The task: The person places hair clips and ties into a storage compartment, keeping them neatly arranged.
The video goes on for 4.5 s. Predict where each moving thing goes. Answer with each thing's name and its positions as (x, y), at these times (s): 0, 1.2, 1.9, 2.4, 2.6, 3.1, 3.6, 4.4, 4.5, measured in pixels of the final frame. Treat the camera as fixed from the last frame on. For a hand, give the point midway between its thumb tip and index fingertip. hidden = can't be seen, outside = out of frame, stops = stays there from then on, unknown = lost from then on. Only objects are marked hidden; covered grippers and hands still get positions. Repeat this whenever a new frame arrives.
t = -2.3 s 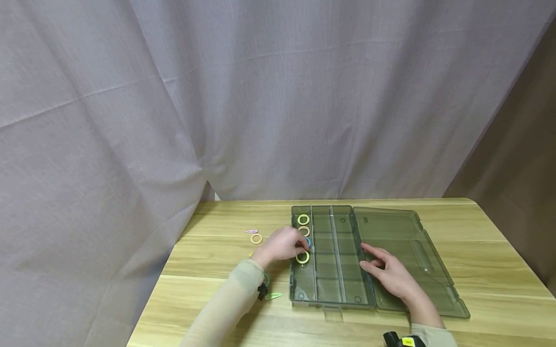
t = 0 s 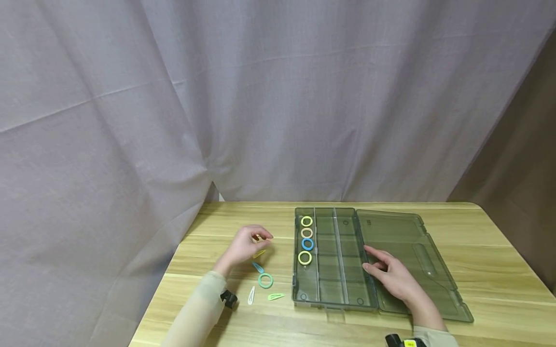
left hand: (280, 240) (262, 246) (268, 236) stops

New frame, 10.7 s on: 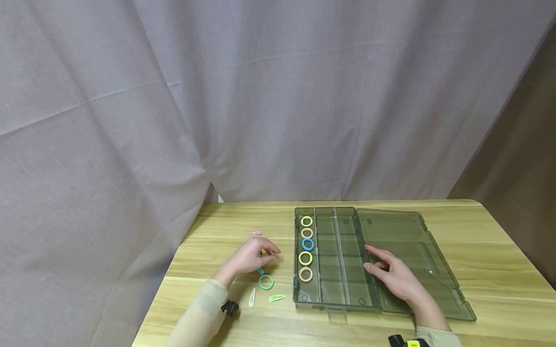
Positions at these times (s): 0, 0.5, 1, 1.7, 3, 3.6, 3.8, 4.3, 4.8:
mint green hair tie: (267, 282) (267, 282) (267, 282) (266, 282) (268, 281) (268, 281) (268, 280) (271, 277) (274, 269)
left hand: (286, 255) (281, 266) (282, 275) (282, 275) (283, 274) (283, 274) (283, 273) (286, 272) (288, 266)

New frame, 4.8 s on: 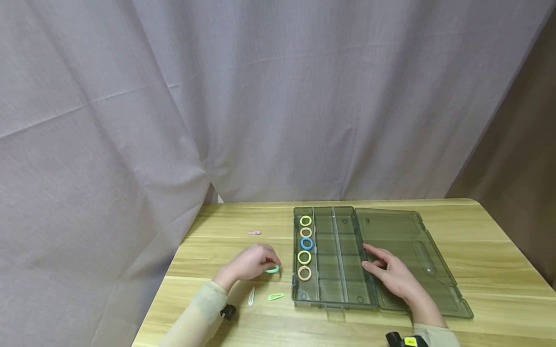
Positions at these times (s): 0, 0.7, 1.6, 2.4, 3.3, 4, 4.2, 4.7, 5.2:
mint green hair tie: (273, 268) (282, 265) (300, 280) (305, 286) (306, 292) stops
left hand: (287, 265) (297, 260) (313, 273) (320, 280) (319, 283) (320, 282) (320, 282) (301, 268) (272, 281)

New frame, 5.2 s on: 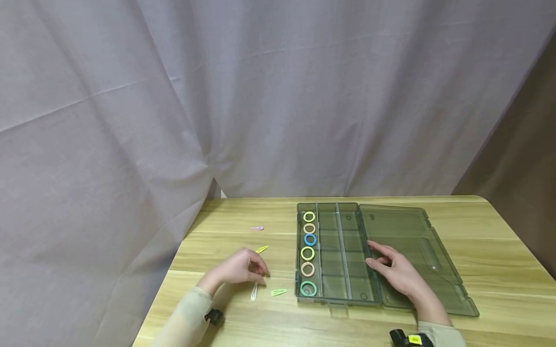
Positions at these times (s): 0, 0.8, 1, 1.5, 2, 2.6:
white hair clip: (255, 292) (255, 290) (255, 290) (256, 288) (268, 272) (283, 252)
left hand: (275, 277) (268, 289) (268, 289) (269, 288) (268, 288) (290, 255)

